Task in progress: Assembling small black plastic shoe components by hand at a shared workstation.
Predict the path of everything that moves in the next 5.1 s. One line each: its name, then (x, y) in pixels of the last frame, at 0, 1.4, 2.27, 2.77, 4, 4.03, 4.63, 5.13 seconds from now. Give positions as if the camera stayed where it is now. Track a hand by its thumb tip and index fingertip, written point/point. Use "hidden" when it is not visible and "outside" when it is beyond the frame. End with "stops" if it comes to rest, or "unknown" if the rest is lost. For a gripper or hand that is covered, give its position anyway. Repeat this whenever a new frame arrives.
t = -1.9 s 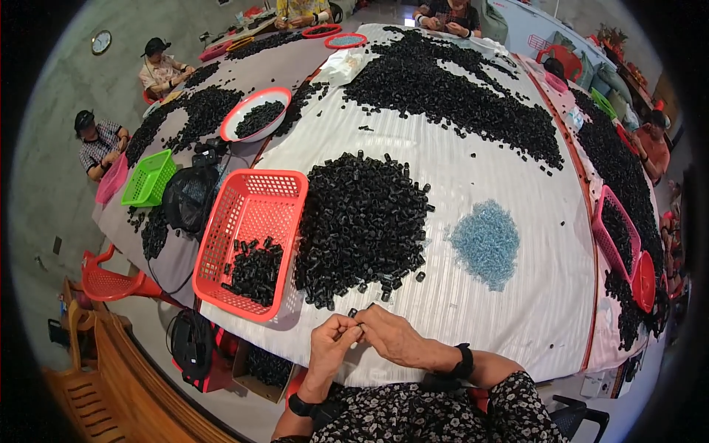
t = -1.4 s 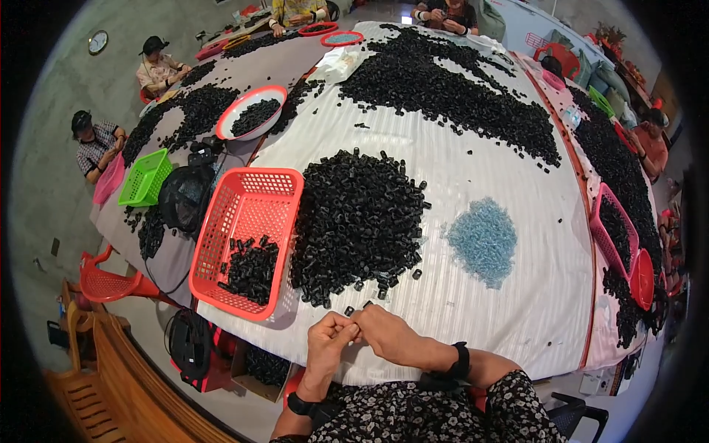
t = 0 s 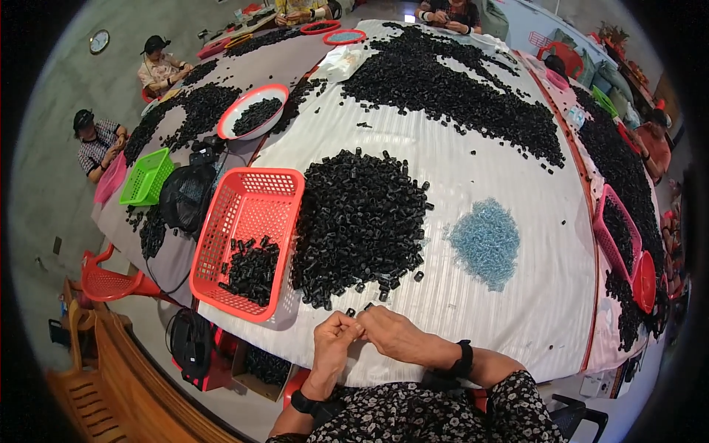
left hand: (360, 324)/(358, 327) (359, 322)/(358, 322) (353, 318)/(351, 321) (356, 315)/(356, 315) (336, 297)/(337, 292) (336, 296)/(338, 290) (332, 304)/(332, 296) (344, 318)/(344, 309)
right hand: (369, 333)/(366, 326) (364, 330)/(357, 313) (359, 327)/(355, 311) (361, 329)/(356, 313) (411, 266)/(408, 258) (406, 271)/(402, 263) (368, 340)/(371, 333) (417, 290)/(422, 291)

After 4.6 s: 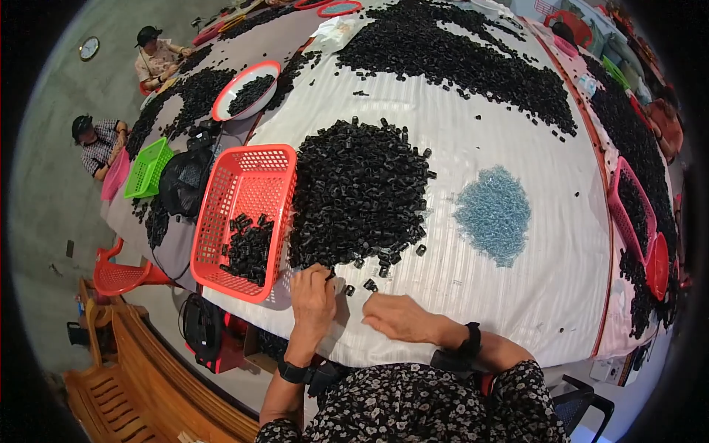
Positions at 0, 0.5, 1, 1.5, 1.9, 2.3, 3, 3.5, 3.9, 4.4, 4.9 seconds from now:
small black plastic cap: hidden hidden hidden hidden hidden hidden (354, 292) (352, 306) (362, 320) (366, 332) (363, 336)
left hand: (332, 281)/(330, 274) (345, 296)/(344, 287) (352, 290)/(357, 278) (390, 283)/(400, 271) (381, 297)/(383, 287) (361, 272)/(361, 266) (349, 295)/(351, 285) (350, 310)/(353, 299) (359, 322)/(364, 313) (364, 331)/(370, 327) (360, 335)/(368, 331)
right hand: (368, 319)/(372, 311) (416, 266)/(422, 268) (399, 228)/(406, 226) (430, 262)/(432, 256) (423, 261)/(422, 257) (417, 263)/(416, 259) (373, 285)/(366, 280) (360, 306)/(358, 299) (369, 321)/(368, 317) (370, 335)/(372, 329) (368, 338)/(369, 331)

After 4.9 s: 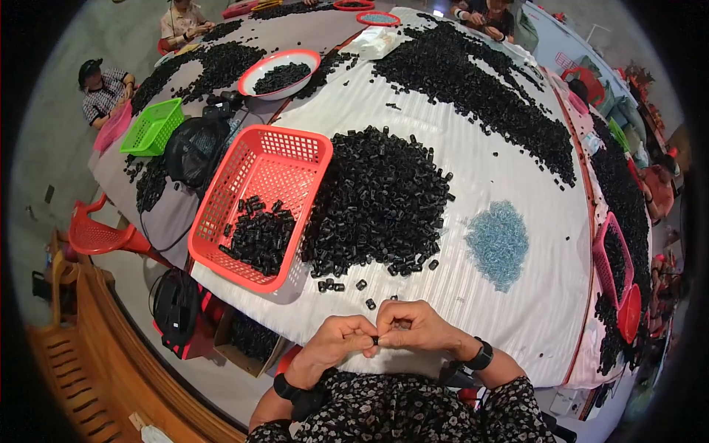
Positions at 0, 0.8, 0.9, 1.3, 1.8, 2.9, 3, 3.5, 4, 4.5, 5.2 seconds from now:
small black plastic cap: (374, 340) (369, 338) (364, 336) (322, 317) (284, 311) (354, 311) (355, 311) (363, 301) (363, 299) (362, 297) hidden
left hand: (370, 339)/(377, 335) (365, 337)/(374, 334) (361, 335)/(371, 331) (318, 317)/(325, 314) (276, 312)/(289, 309) (348, 314)/(354, 308) (349, 313)/(355, 307) (359, 306)/(363, 298) (362, 303)/(363, 297) (363, 300)/(360, 299) (365, 298)/(364, 300)
right hand: (382, 342)/(382, 336) (377, 342)/(374, 334) (373, 343)/(368, 333) (377, 297)/(372, 290) (394, 277)/(391, 271) (383, 298)/(374, 288) (382, 296)/(374, 287) (374, 293)/(371, 288) (374, 299)/(367, 290) (372, 305)/(368, 299) (376, 307)/(374, 301)

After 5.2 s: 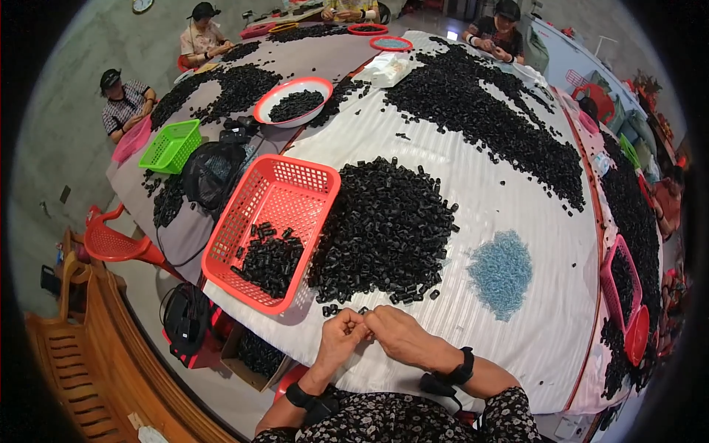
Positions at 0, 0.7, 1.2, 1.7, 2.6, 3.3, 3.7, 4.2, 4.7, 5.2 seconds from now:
small black plastic cap: hidden hidden hidden hidden hidden hidden hidden hidden (370, 323) (375, 344)
left hand: (367, 323)/(366, 325) (372, 327)/(372, 329) (370, 328)/(370, 327) (362, 319)/(363, 323) (366, 324)/(364, 326) (356, 320)/(359, 305) (266, 280)/(260, 266) (359, 316)/(360, 308) (368, 326)/(370, 317) (370, 343)/(371, 339)
right hand: (376, 332)/(374, 326) (381, 338)/(377, 330) (374, 337)/(369, 317) (365, 333)/(364, 316) (366, 337)/(366, 315) (387, 329)/(391, 310) (459, 334)/(457, 326) (430, 328)/(430, 323) (394, 323)/(392, 317) (385, 347)/(384, 343)

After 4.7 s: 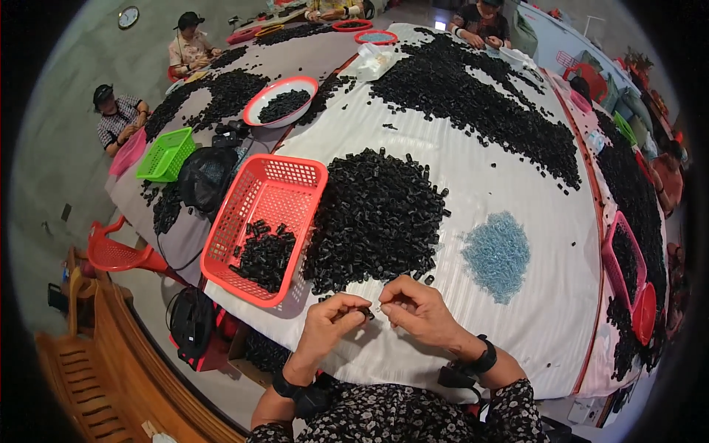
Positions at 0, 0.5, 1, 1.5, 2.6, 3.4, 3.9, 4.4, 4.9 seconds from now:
small black plastic cap: (364, 311) (370, 332) (375, 359) (371, 343) (366, 340) (302, 332) (328, 328) (337, 326) (341, 320)
small black plastic insert: hidden hidden hidden hidden hidden hidden hidden (388, 314) (370, 309)
left hand: (362, 314)/(364, 306) (364, 331)/(367, 327) (371, 357)/(374, 357) (365, 342)/(369, 341) (362, 342)/(364, 337) (303, 334)/(307, 326) (325, 331)/(330, 325) (333, 329)/(338, 319) (338, 323)/(342, 312)
right hand: (387, 309)/(384, 303) (380, 335)/(379, 330) (381, 360)/(381, 354) (375, 344)/(375, 342) (367, 337)/(375, 339) (368, 284)/(369, 279) (390, 295)/(386, 291) (394, 315)/(389, 312) (372, 314)/(372, 310)

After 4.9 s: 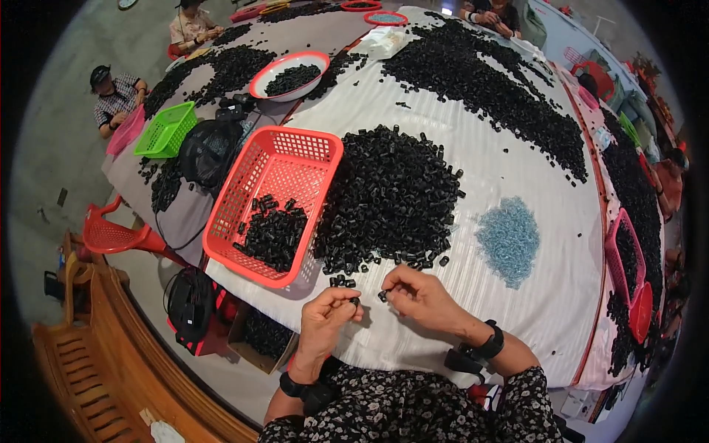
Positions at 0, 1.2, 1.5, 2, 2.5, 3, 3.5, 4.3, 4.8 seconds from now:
small black plastic cap: (354, 301) (368, 305) (364, 301) (362, 305) (350, 297) (361, 302) (323, 299) (373, 291) (378, 294)
left hand: (352, 305)/(356, 293) (366, 306)/(368, 300) (364, 307)/(366, 295) (361, 309)/(362, 300) (350, 303)/(352, 292) (361, 307)/(362, 299) (324, 304)/(324, 295) (369, 294)/(370, 285) (378, 298)/(378, 290)
right hand: (389, 295)/(388, 292) (387, 302)/(382, 296) (389, 300)/(384, 294) (398, 297)/(394, 291) (394, 304)/(390, 298) (398, 293)/(395, 286) (388, 291)/(388, 287) (391, 285)/(385, 277) (391, 293)/(386, 285)

